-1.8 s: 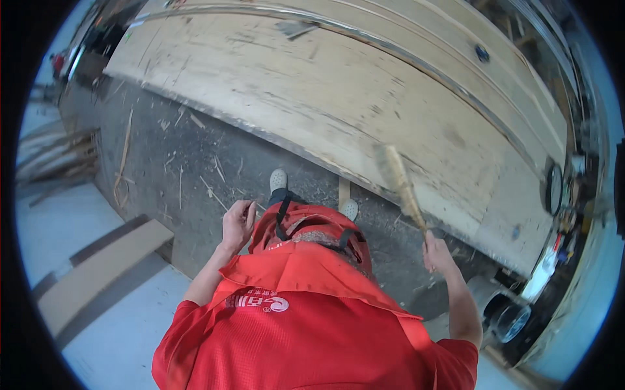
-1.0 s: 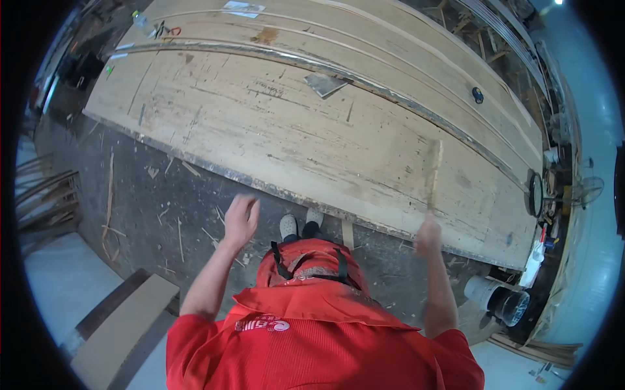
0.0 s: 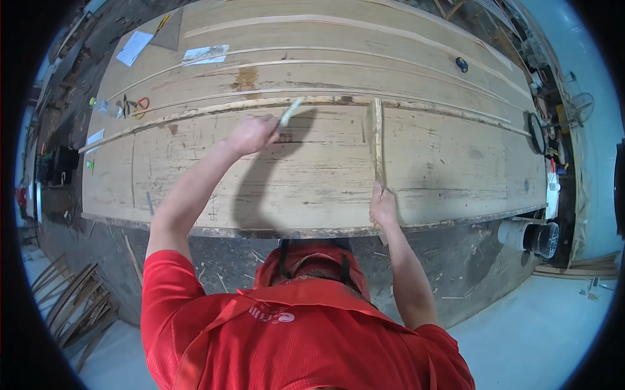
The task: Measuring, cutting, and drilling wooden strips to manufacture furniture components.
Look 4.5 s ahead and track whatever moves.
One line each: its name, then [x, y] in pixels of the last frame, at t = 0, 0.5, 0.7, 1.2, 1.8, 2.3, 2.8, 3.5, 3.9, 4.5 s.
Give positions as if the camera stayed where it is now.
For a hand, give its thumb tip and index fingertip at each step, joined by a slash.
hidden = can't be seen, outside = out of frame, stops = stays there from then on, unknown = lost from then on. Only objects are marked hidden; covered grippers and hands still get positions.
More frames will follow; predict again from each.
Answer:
wooden hand brush: [376, 141] [379, 154] [441, 212] [403, 199] [171, 213] [339, 175] [249, 180] [101, 202] [139, 192] [143, 177]
wide scraper with pale grip: [290, 115] [166, 201] [199, 229] [203, 254] [159, 280] [147, 293] [146, 287] [120, 279] [112, 280] [87, 198]
left hand: [276, 130]/[271, 128] [163, 216]/[170, 222] [189, 244]/[197, 250] [199, 272]/[208, 277] [166, 293]/[168, 290] [144, 274]/[148, 276] [148, 258]/[149, 263] [122, 258]/[123, 260] [113, 254]/[116, 259] [89, 179]/[89, 174]
right hand: [373, 189]/[370, 202] [374, 221]/[376, 226] [410, 242]/[407, 243] [434, 239]/[435, 238] [208, 221]/[230, 219] [331, 210]/[325, 229] [269, 227]/[276, 236] [120, 217]/[134, 225] [151, 227]/[162, 228] [151, 213]/[157, 228]

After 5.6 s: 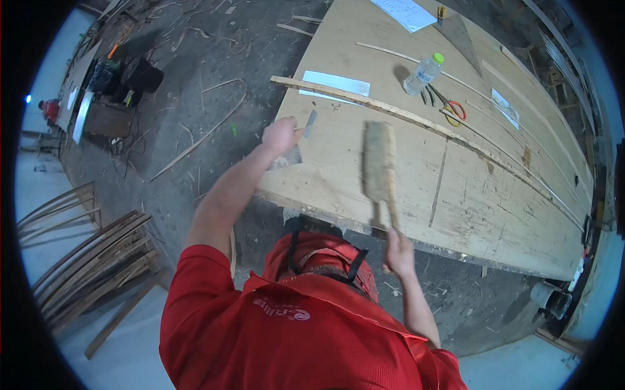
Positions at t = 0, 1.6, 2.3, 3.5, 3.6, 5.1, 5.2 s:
wooden hand brush: [381, 171] [349, 166] hidden hidden hidden [336, 141] [355, 147]
wide scraper with pale grip: [286, 157] [195, 260] [218, 205] [222, 212] [222, 216] [235, 186] [243, 182]
thin metal blade: [319, 157] [319, 157] [319, 157] [235, 177] hidden hidden hidden
thin metal blade: [311, 123] hidden hidden hidden hidden [247, 163] [254, 160]
left hand: [299, 131]/[292, 128] [191, 235]/[193, 235] [214, 188]/[216, 189] [220, 195]/[222, 199] [220, 196]/[223, 200] [243, 161]/[247, 163] [251, 159]/[254, 162]
right hand: [392, 230]/[388, 240] [350, 220]/[354, 232] [230, 182]/[235, 182] [235, 178]/[238, 177] [222, 186]/[224, 184] [336, 209]/[348, 211] [340, 217]/[352, 221]

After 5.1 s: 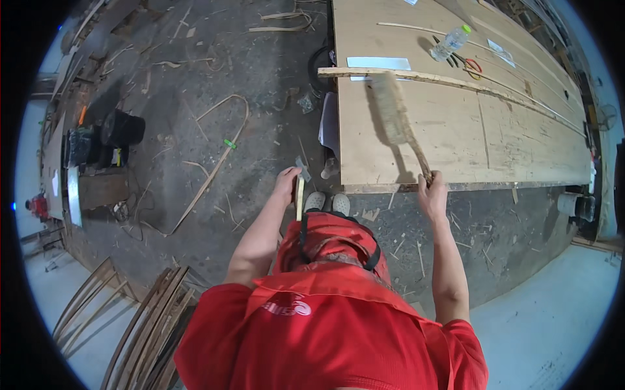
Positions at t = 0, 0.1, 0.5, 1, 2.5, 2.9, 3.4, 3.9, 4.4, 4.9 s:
wooden hand brush: [395, 117] [416, 118] [472, 171] [291, 178] [389, 172] [522, 224] [519, 203] [516, 153] hidden hidden
wide scraper with pale grip: [299, 197] [304, 189] [311, 189] [264, 230] [363, 144] [488, 183] [540, 186] [551, 185] [563, 209] [582, 234]
thin metal blade: hidden hidden hidden hidden hidden hidden hidden [538, 163] [571, 208] [587, 239]
thin metal blade: [304, 169] [308, 164] hidden hidden [378, 77] [503, 153] [546, 174] [552, 168] [563, 203] hidden
left hand: [298, 168]/[302, 169] [304, 164]/[307, 165] [317, 162]/[318, 166] [259, 222]/[260, 220] [374, 96]/[376, 105] [503, 152]/[499, 158] [545, 175]/[542, 178] [552, 172]/[550, 175] [563, 204]/[562, 206] [582, 233]/[581, 236]
right hand: [419, 178]/[429, 176] [427, 184]/[436, 183] [458, 217]/[459, 221] [346, 228]/[352, 231] [423, 201]/[416, 199] [499, 242]/[492, 240] [503, 219]/[495, 221] [514, 162]/[510, 159] [537, 219]/[534, 217] [579, 237]/[579, 230]

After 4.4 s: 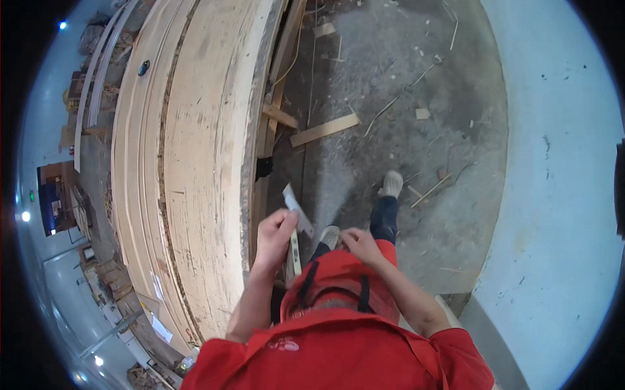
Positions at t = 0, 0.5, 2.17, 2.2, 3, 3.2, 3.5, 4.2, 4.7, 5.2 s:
wide scraper with pale grip: [294, 253] [430, 98] outside outside outside outside outside outside outside outside
thin metal blade: [301, 221] [444, 55] hidden hidden hidden hidden hidden hidden hidden hidden
thin metal blade: [295, 206] hidden outside outside hidden hidden hidden hidden hidden hidden
left hand: [294, 214]/[298, 224] [441, 46]/[449, 68] outside outside outside outside outside outside outside outside
right hand: [343, 234]/[340, 236] [454, 56]/[427, 51] unknown

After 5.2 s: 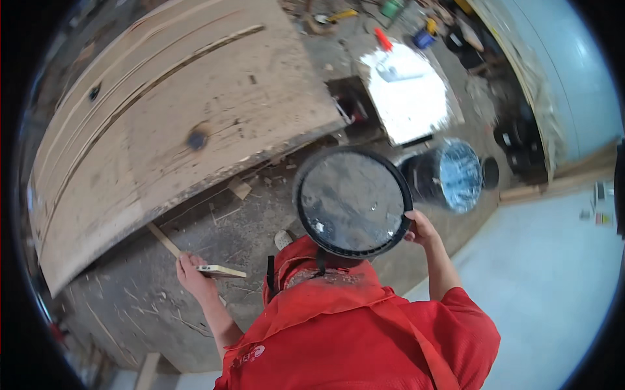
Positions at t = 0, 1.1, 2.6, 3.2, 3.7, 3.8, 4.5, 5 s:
wide scraper with pale grip: [222, 271] [313, 254] [369, 283] [415, 288] [463, 272] stops
left hand: [183, 250]/[190, 252] [284, 235]/[289, 241] [373, 260]/[363, 254] [427, 282]/[421, 277] [483, 253]/[478, 249] [495, 249]/[490, 246] [528, 235]/[526, 235] [538, 204]/[536, 206]
right hand: [404, 216]/[400, 218] [344, 206]/[339, 205] [380, 289]/[380, 280] [417, 297]/[416, 295] [471, 275]/[466, 274] [477, 273]/[472, 273] [521, 242]/[519, 238] [535, 226]/[532, 224]

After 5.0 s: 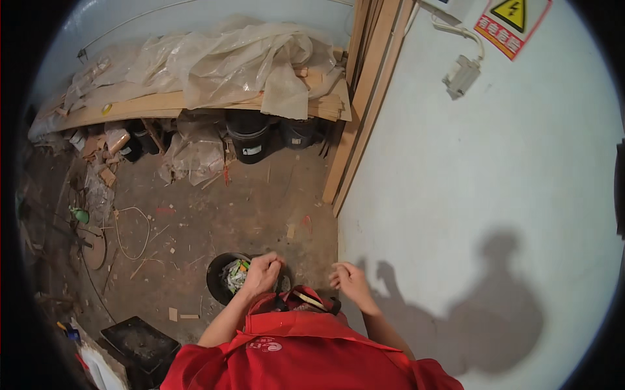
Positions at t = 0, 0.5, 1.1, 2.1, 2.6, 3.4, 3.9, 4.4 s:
translucent bubble wrap sheet: [215, 70] [215, 70] [215, 70] [277, 40] [284, 47] [268, 42] stops
long thin wooden strip: [376, 102] [376, 102] [376, 102] [376, 102] [376, 102] [413, 81] [417, 45] [426, 35]
left hand: [278, 264]/[282, 264] [306, 172]/[303, 178] [280, 112]/[280, 115] [299, 81]/[296, 72] [303, 78]/[298, 69] [312, 114]/[312, 115] [318, 115]/[315, 120] [356, 60]/[357, 61]
right hand: [339, 269]/[332, 267] [371, 164]/[367, 164] [359, 103]/[360, 105] [330, 79]/[337, 74] [325, 84]/[332, 80] [388, 94]/[396, 98] [383, 96]/[383, 100] [379, 105]/[380, 111]

